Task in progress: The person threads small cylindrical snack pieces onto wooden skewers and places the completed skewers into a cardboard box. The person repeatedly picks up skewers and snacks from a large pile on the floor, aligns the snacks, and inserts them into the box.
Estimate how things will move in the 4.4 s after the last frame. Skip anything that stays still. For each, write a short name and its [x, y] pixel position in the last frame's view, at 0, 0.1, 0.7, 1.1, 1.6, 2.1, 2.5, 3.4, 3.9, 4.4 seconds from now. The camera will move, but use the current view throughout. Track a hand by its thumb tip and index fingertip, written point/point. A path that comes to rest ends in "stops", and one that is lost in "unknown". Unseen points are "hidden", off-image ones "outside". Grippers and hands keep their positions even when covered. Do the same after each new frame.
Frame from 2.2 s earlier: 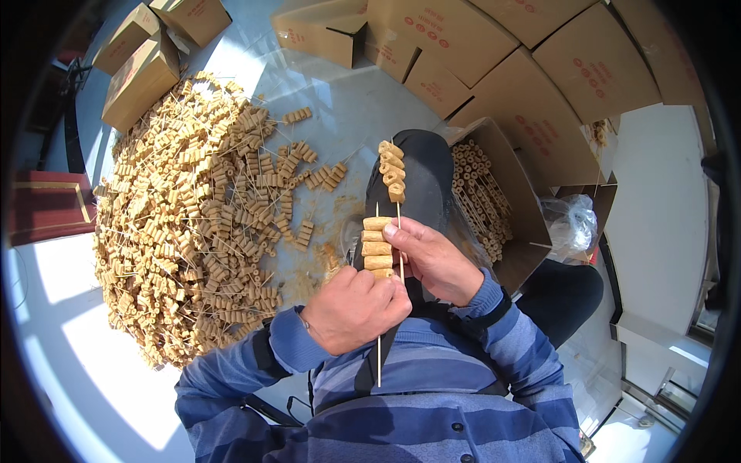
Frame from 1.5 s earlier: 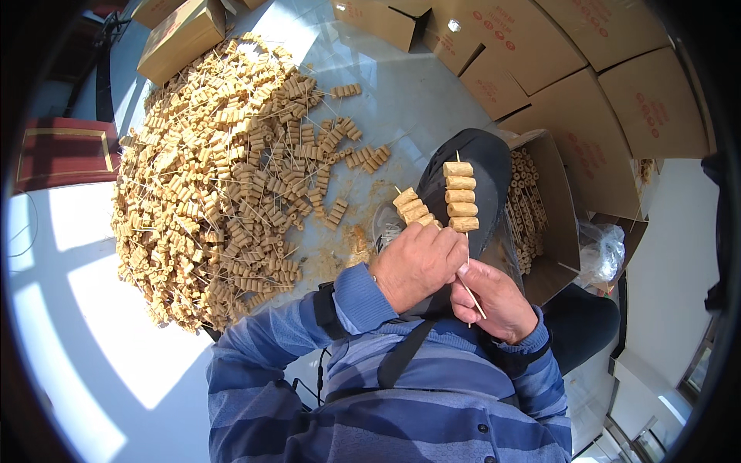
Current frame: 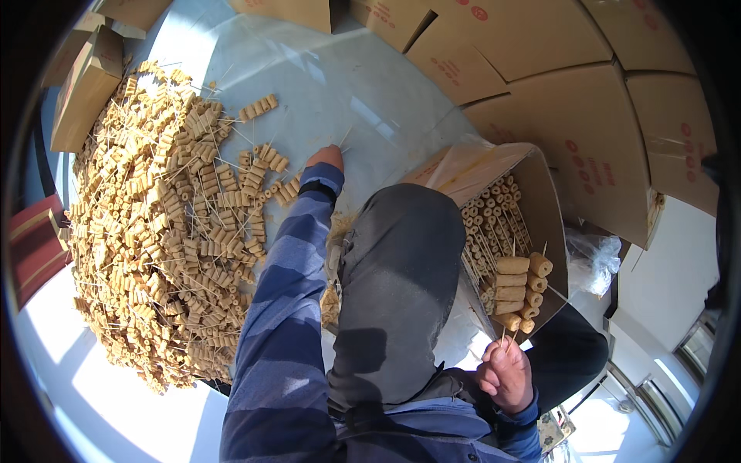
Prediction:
bunch of snack skewers: [519, 292] [515, 285] [507, 309] [500, 368] [553, 373] [532, 384] [522, 392] [507, 389] stops
left hand: [331, 159]/[331, 157] [325, 165]/[325, 163] [271, 305]/[278, 287] [441, 430]/[466, 424] [469, 449]/[496, 443] [523, 417]/[524, 361] [499, 409]/[525, 376] [493, 417]/[539, 357] [489, 425]/[543, 360] [491, 423]/[535, 350]
right hand: [497, 349]/[487, 357] [495, 345]/[485, 352] [480, 349]/[442, 367] [475, 402]/[438, 401] [506, 388]/[489, 387] [496, 409]/[476, 408] [502, 415]/[471, 414] [502, 402]/[457, 399] [499, 404]/[483, 402] [509, 404]/[485, 390]

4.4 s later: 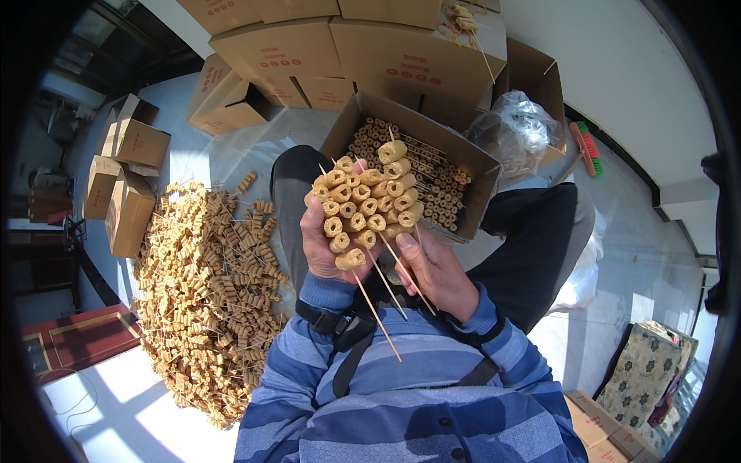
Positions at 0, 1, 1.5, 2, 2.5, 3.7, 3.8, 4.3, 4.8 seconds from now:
bunch of snack skewers: [366, 211] [362, 221] [367, 212] [392, 213] [388, 206] [452, 176] [461, 168] [484, 160] [473, 175]
left hand: [300, 197]/[357, 164] [308, 207]/[367, 175] [302, 204]/[358, 163] [339, 209]/[384, 172] [340, 206]/[380, 161] [403, 200]/[398, 166] [412, 186]/[401, 155] [439, 186]/[467, 141] [442, 191]/[472, 167]
right hand: [405, 234]/[388, 239] [408, 259]/[395, 273] [405, 256]/[420, 212] [402, 179]/[389, 147] [402, 202]/[418, 140] [390, 234]/[424, 169] [393, 238]/[433, 172] [420, 263]/[435, 223] [427, 257]/[431, 226]

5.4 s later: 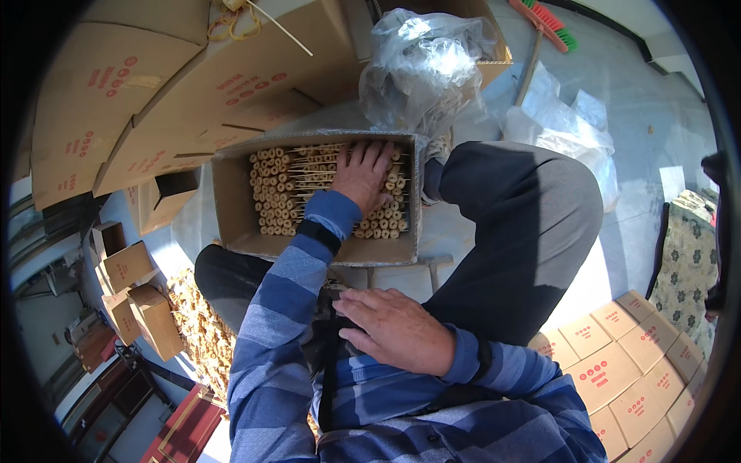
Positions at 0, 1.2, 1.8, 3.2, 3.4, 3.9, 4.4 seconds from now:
bunch of snack skewers: [377, 174] [378, 176] [373, 173] [323, 218] hidden hidden hidden
left hand: [386, 195]/[390, 142] [362, 179]/[368, 157] [357, 171]/[361, 159] [221, 331]/[219, 328] [277, 342]/[279, 339] [238, 307]/[246, 317] [258, 290]/[260, 299]
right hand: [346, 336]/[341, 304] [348, 336]/[345, 309] [347, 338]/[343, 312] [353, 322]/[352, 300] [343, 332]/[339, 314] [327, 322]/[331, 307] [328, 310]/[337, 300]

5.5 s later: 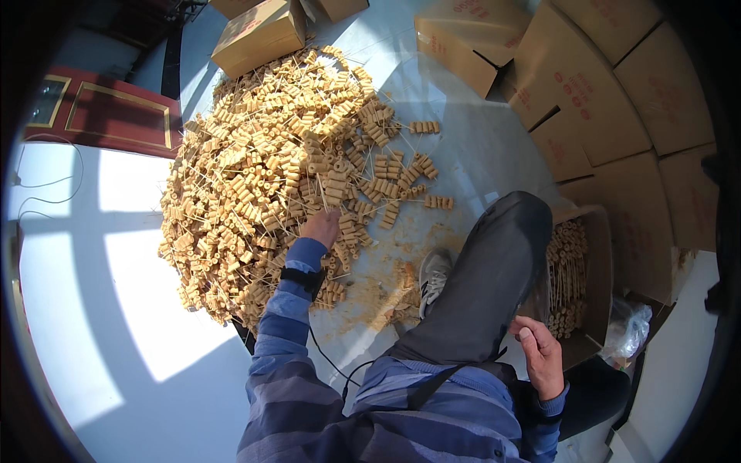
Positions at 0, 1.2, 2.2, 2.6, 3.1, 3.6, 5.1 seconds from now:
bunch of snack skewers: [326, 179] [556, 336] [582, 306] [523, 300] [536, 294] [566, 310] [600, 309]
left hand: [339, 224]/[336, 225] [499, 380]/[462, 388] [502, 355]/[510, 341] [483, 350]/[507, 333] [492, 371]/[518, 356] [498, 383]/[510, 373] [466, 321]/[474, 315]
right hand: [523, 332]/[517, 322] [540, 352]/[535, 334] [566, 333]/[535, 346] [519, 349]/[487, 366] [524, 337]/[502, 338] [542, 352]/[513, 346] [586, 332]/[570, 337]

